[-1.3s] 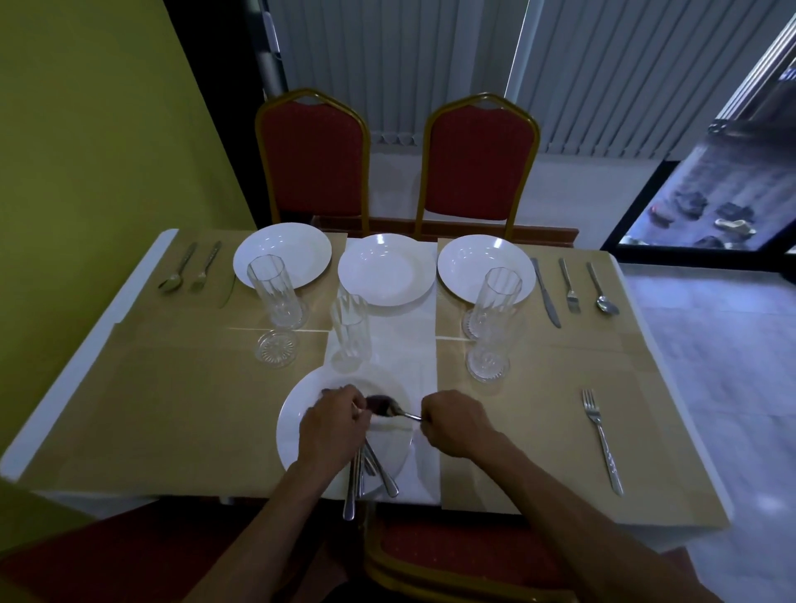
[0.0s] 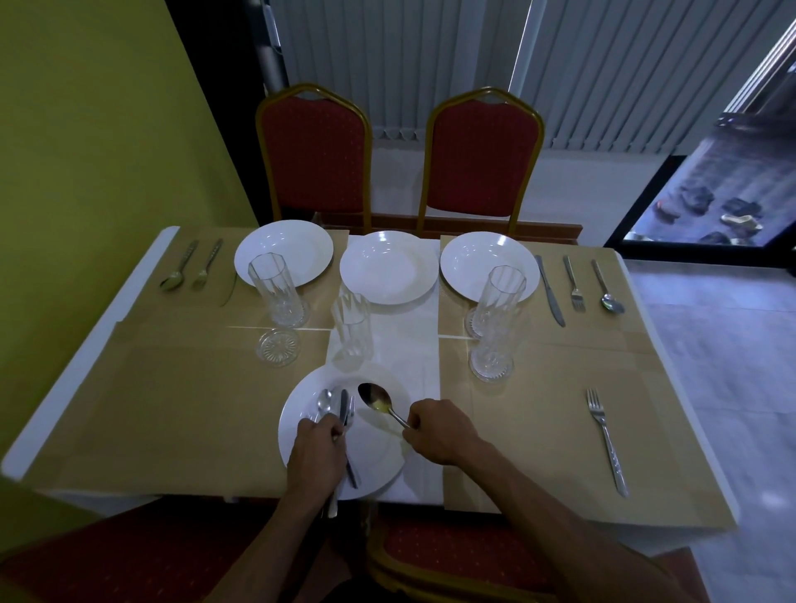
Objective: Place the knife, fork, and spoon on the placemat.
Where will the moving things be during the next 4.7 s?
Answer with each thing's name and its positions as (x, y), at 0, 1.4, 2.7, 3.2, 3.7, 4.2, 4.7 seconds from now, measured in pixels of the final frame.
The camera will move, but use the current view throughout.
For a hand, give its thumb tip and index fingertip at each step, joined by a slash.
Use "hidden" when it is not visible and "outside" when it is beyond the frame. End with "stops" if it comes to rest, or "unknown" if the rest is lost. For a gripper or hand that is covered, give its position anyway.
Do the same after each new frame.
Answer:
metal spoon: (394, 414) (387, 412) (404, 410) (408, 410) (460, 420) (440, 417) (424, 418)
metal spoon: (336, 433) (350, 436) (360, 434) (368, 426) (432, 415) (379, 423) (362, 433)
left hand: (338, 433)/(342, 430) (340, 427)/(340, 423) (362, 446)/(355, 455) (373, 439)/(368, 448) (435, 433)/(431, 438) (377, 436)/(378, 452) (353, 412)/(350, 426)
right hand: (408, 427)/(414, 431) (400, 424)/(408, 428) (406, 416)/(414, 427) (410, 415)/(419, 431) (463, 427)/(466, 440) (440, 424)/(447, 436) (424, 426)/(433, 440)

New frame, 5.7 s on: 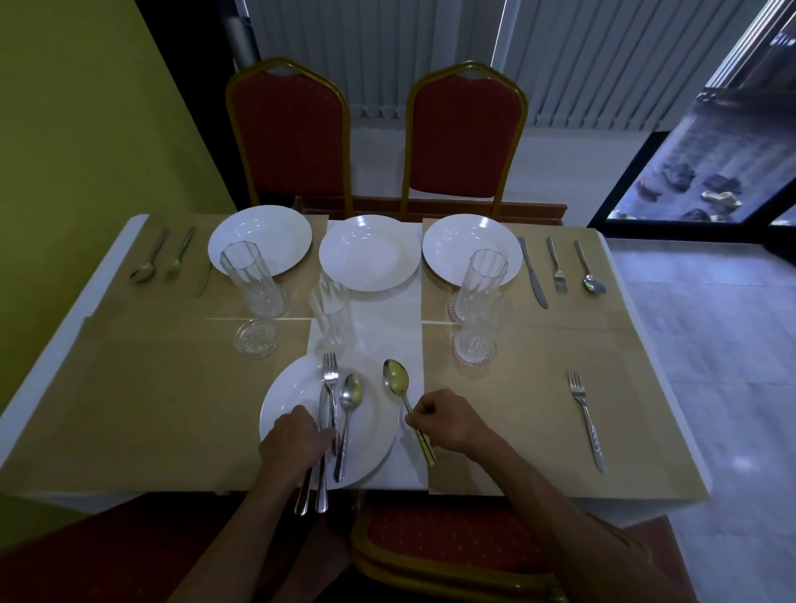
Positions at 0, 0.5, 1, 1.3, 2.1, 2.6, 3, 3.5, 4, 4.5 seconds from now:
metal spoon: (408, 408) (408, 412) (427, 412) (452, 413) (610, 417) (615, 410) (629, 406) (633, 408) (630, 409) (626, 407)
metal table knife: (316, 447) (316, 447) (330, 452) (402, 410) (586, 404) (594, 404) (586, 405) (578, 392) stops
left hand: (334, 428)/(312, 430) (324, 446)/(315, 459) (322, 444)/(313, 459) (375, 411)/(367, 430) (535, 409)/(528, 413) (555, 399)/(546, 399) (558, 398)/(546, 400) (587, 410)/(578, 417) (604, 413)/(590, 410) (613, 416)/(602, 414)
right hand: (408, 415)/(417, 430) (410, 417)/(418, 432) (433, 421)/(448, 434) (463, 423)/(477, 436) (623, 426)/(631, 440) (631, 416)/(640, 431) (633, 416)/(657, 423) stops

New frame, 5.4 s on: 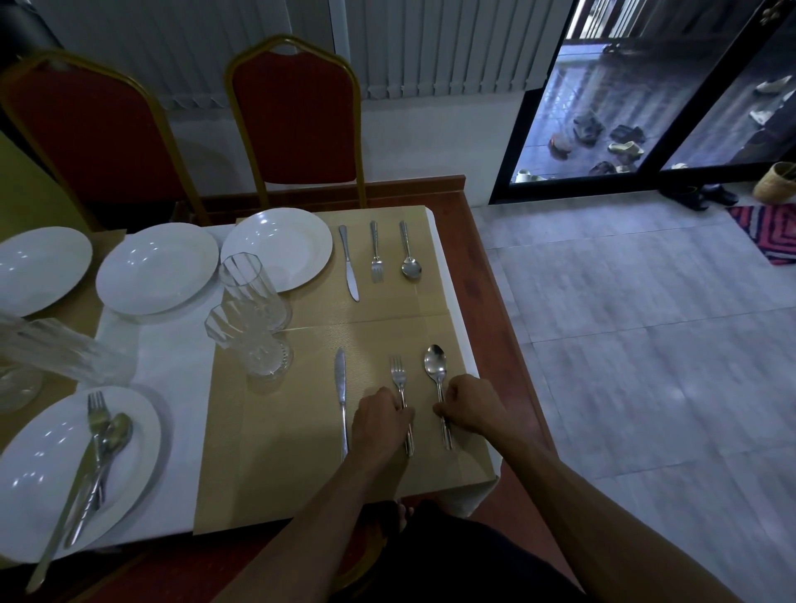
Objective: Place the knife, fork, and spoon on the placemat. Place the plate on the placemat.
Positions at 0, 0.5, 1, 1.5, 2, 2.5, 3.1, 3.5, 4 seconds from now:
metal table knife: (342, 400) (347, 409) (372, 407) (368, 370) stops
white plate: (157, 269) (157, 269) (157, 269) (157, 269) (157, 269) (153, 268) (78, 214) (150, 391) (268, 457)
left hand: (409, 406)/(398, 414) (347, 411)/(342, 412) (373, 411)/(367, 411) (270, 411)/(264, 410) (94, 392)/(102, 392) (109, 390)/(122, 385) (97, 410)/(104, 406) (70, 421)/(101, 406) (173, 458)/(200, 453)
right hand: (436, 407)/(452, 405) (436, 407)/(453, 405) (439, 403)/(453, 407) (306, 399)/(321, 399) (124, 387)/(135, 392) (162, 297)/(176, 297) (113, 267)/(108, 257) (215, 395)/(199, 392) (333, 441)/(321, 441)

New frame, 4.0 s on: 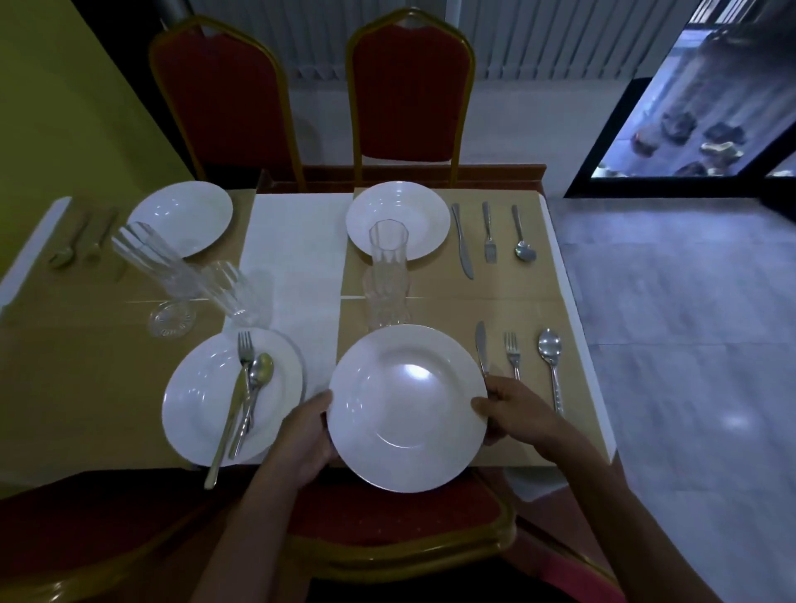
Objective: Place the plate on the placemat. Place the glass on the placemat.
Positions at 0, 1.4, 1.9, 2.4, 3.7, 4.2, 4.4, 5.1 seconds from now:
white plate: (407, 408) (440, 392) stops
white plate: (233, 397) (233, 397) (233, 397) (233, 397) (233, 397) (233, 397) (233, 397) (194, 392)
tall clear glass: (235, 296) (235, 296) (235, 296) (237, 294) (142, 297) stops
left hand: (332, 395)/(349, 395) (208, 400)/(218, 393) (97, 397)/(108, 391) (164, 311)/(182, 285) (73, 310)/(88, 289) (160, 395)/(167, 398) (193, 404)/(195, 422) (111, 420)/(128, 413)
right hand: (477, 402)/(463, 400) (292, 378)/(308, 383) (212, 327)/(242, 312) (208, 308)/(230, 272) (113, 309)/(143, 266) (230, 365)/(235, 376) (257, 394)/(264, 411) (256, 375)/(266, 382)

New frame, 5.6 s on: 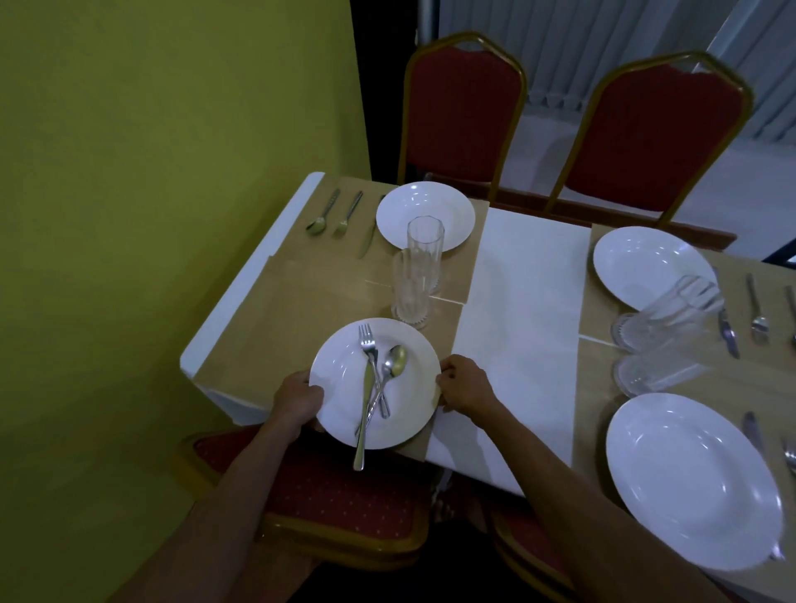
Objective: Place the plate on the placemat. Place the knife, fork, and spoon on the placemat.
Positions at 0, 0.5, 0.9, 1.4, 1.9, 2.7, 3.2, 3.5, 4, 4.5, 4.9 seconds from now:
metal table knife: (364, 413) (364, 413) (364, 408) (349, 391) (298, 346) (302, 326) stops
metal spoon: (382, 387) (382, 387) (382, 387) (384, 379) (381, 369) (330, 352) (254, 335) (248, 330) (249, 325) stops
metal fork: (374, 368) (374, 368) (374, 368) (374, 368) (374, 368) (374, 368) (374, 368) (374, 361) (350, 345) (284, 341) (287, 339)
left hand: (315, 396)/(331, 387) (326, 383)/(329, 373) (367, 395)/(354, 411) (347, 384)/(337, 401) (296, 344)/(289, 352) (304, 337)/(309, 345) (258, 334)/(259, 343) (249, 326)/(248, 336) (250, 327)/(250, 321) (242, 349)/(237, 343) (245, 353)/(243, 348)
right hand: (444, 377)/(437, 377) (435, 368)/(433, 366) (383, 387)/(387, 406) (371, 390)/(378, 401) (373, 376)/(377, 396) (332, 358)/(331, 369) (303, 354)/(305, 367) (360, 371)/(377, 378) (345, 344)/(343, 362) (273, 347)/(284, 346) (272, 345)/(288, 353)

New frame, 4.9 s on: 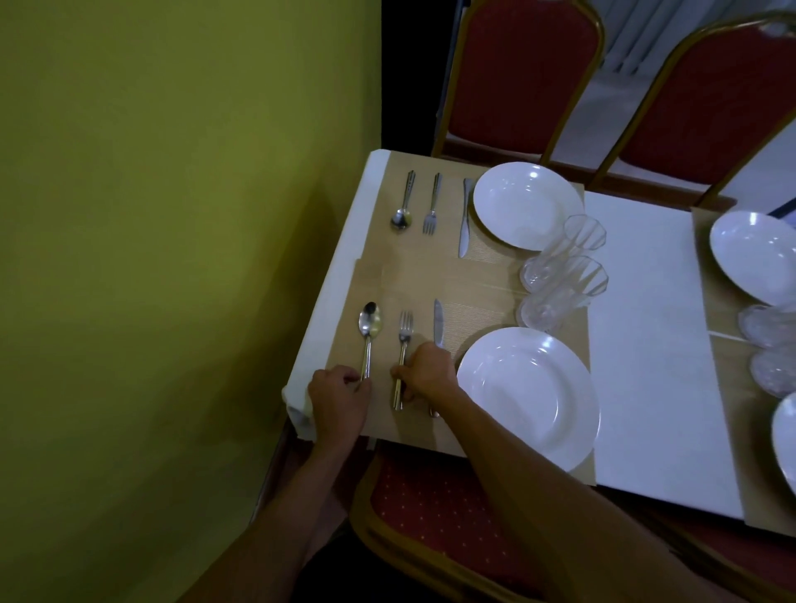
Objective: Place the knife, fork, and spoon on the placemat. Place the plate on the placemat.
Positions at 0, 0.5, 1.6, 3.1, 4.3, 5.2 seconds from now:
metal table knife: (438, 342) (438, 342) (438, 342) (441, 358) (461, 360) (461, 360)
metal fork: (402, 359) (400, 356) (399, 356) (404, 357) (427, 369) (427, 369)
left hand: (368, 383)/(361, 377) (367, 379)/(358, 373) (359, 378)/(355, 368) (412, 390)/(416, 383) (479, 431)/(480, 416) (479, 425)/(479, 418)
right hand: (389, 368)/(405, 375) (394, 361)/(406, 365) (396, 364)/(406, 366) (446, 380)/(449, 388) (615, 414)/(619, 431) (610, 409)/(611, 423)

